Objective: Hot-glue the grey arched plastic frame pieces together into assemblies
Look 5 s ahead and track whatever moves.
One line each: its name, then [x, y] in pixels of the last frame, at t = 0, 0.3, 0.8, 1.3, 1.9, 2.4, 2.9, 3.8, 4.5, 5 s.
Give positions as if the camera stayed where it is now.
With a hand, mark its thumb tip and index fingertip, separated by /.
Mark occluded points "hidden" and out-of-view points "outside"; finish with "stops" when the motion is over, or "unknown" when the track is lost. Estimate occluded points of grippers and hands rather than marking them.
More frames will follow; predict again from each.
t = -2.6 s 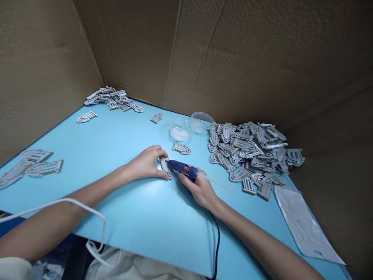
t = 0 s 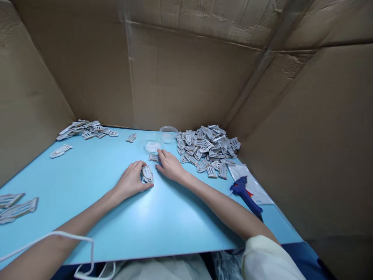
grey arched frame piece: [154, 157] [160, 160] [157, 169] [157, 171] [156, 171] [156, 171] [157, 170] [158, 171] [154, 171] [156, 172]
left hand: [151, 183]/[148, 169] [150, 177]/[148, 158] [153, 185]/[150, 160] [157, 186]/[150, 162] [153, 191]/[148, 162] [155, 190]/[148, 162] [155, 189]/[149, 159] [158, 191]/[150, 161] [155, 190]/[145, 158] [158, 191]/[149, 160]
right hand: [158, 165]/[156, 152] [157, 166]/[156, 161] [157, 169]/[154, 162] [158, 169]/[153, 161] [158, 173]/[152, 162] [155, 169]/[152, 163] [155, 177]/[154, 163] [154, 180]/[151, 163] [157, 171]/[153, 158] [158, 177]/[157, 183]

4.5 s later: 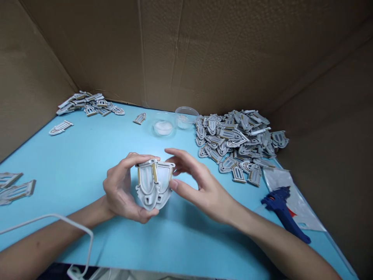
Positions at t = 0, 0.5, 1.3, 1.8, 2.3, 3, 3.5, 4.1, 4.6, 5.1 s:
grey arched frame piece: [147, 184] [153, 183] [153, 186] [155, 188] [156, 192] [157, 193] [165, 179] hidden hidden hidden
grey arched frame piece: [163, 184] [166, 181] [167, 184] [169, 186] [169, 182] [170, 189] [173, 178] hidden hidden hidden
grey arched frame piece: [61, 128] [61, 128] [61, 128] [61, 128] [61, 128] [61, 128] [61, 128] [61, 128] [69, 125] [84, 128]
left hand: [163, 209]/[151, 159] [166, 201]/[156, 160] [166, 208]/[158, 161] [167, 206]/[159, 164] [168, 208]/[160, 167] [169, 212]/[164, 169] [169, 190]/[171, 162] [153, 159]/[156, 149] [84, 130]/[77, 125] [89, 132]/[89, 127]
right hand: [168, 181]/[163, 157] [168, 188]/[166, 195] [201, 164]/[201, 174] [279, 113]/[279, 117] [165, 197]/[151, 191] [185, 198]/[190, 202] [158, 184]/[157, 168] [191, 148]/[189, 137] [93, 118]/[90, 118] [111, 143]/[109, 138]

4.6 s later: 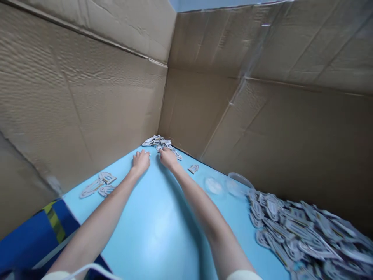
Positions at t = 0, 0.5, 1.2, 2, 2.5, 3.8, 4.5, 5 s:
grey arched frame piece: [146, 155] [154, 160] [190, 239] stops
grey arched frame piece: hidden [167, 175] [216, 233] stops
left hand: [151, 161]/[148, 156] [155, 164]/[155, 160] [197, 217]/[197, 216] [204, 205]/[202, 207] [213, 253]/[216, 247] [205, 266]/[210, 251] [203, 218]/[201, 222] [202, 219]/[201, 223]
right hand: [163, 156]/[159, 154] [167, 180]/[166, 175] [217, 181]/[212, 181] [209, 197]/[203, 189] [223, 228]/[215, 224] [212, 227]/[210, 230] [214, 181]/[211, 180] [215, 176]/[213, 177]

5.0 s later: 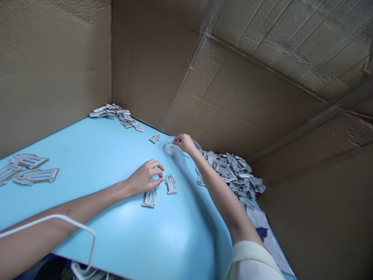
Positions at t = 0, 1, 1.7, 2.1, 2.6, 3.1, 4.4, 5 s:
blue hot glue gun: [262, 233] [262, 233] [262, 233] [264, 242] [297, 231] [191, 189] [187, 191] [188, 186]
left hand: [162, 178]/[161, 181] [152, 181]/[149, 178] [154, 180]/[150, 179] [159, 173]/[156, 175] [170, 189]/[171, 177] [166, 199]/[167, 179] stops
right hand: [174, 142]/[173, 143] [148, 192]/[147, 193] [152, 193]/[151, 183] [260, 252]/[257, 250] [274, 221]/[276, 228] [183, 192]/[186, 201] [181, 196]/[191, 204] [183, 189]/[184, 198]

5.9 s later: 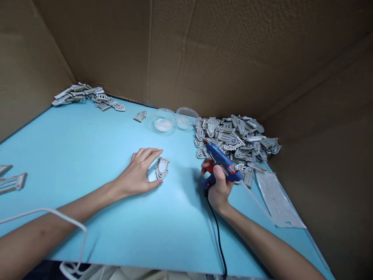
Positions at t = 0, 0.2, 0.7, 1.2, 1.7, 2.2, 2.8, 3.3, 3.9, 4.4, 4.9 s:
blue hot glue gun: [221, 163] [190, 168] [180, 173] [179, 173] [179, 173] [180, 173] [179, 172] [228, 161] [253, 190] [271, 211] [271, 211]
grey arched frame piece: [162, 168] [160, 170] [160, 171] [160, 171] [160, 171] [160, 171] [161, 171] [160, 168] [161, 175] stops
left hand: [160, 179]/[165, 153] [162, 182]/[164, 158] [165, 185]/[162, 164] [165, 185]/[161, 163] [165, 185]/[161, 163] [165, 185]/[161, 163] [165, 185]/[161, 164] [163, 180]/[159, 163] [161, 186]/[163, 168] stops
right hand: [215, 162]/[205, 166] [184, 171]/[186, 180] [174, 176]/[181, 185] [174, 176]/[182, 185] [174, 175]/[181, 185] [174, 176]/[180, 184] [174, 176]/[181, 185] [224, 153]/[206, 156] [253, 189]/[246, 178] [171, 171]/[170, 180] [168, 181]/[162, 178]

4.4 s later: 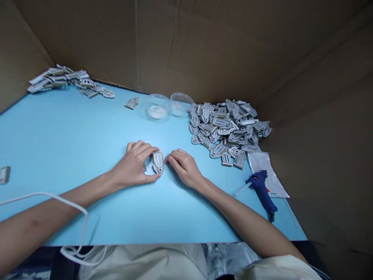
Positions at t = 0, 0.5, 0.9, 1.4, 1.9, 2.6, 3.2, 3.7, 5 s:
right hand: [167, 157]/[166, 166] [164, 167]/[158, 165] [168, 164]/[159, 163] [166, 173]/[157, 170] [162, 171]/[160, 163] [163, 169]/[160, 161] [162, 168]/[160, 161] [162, 172]/[159, 165] [164, 175]/[157, 170]

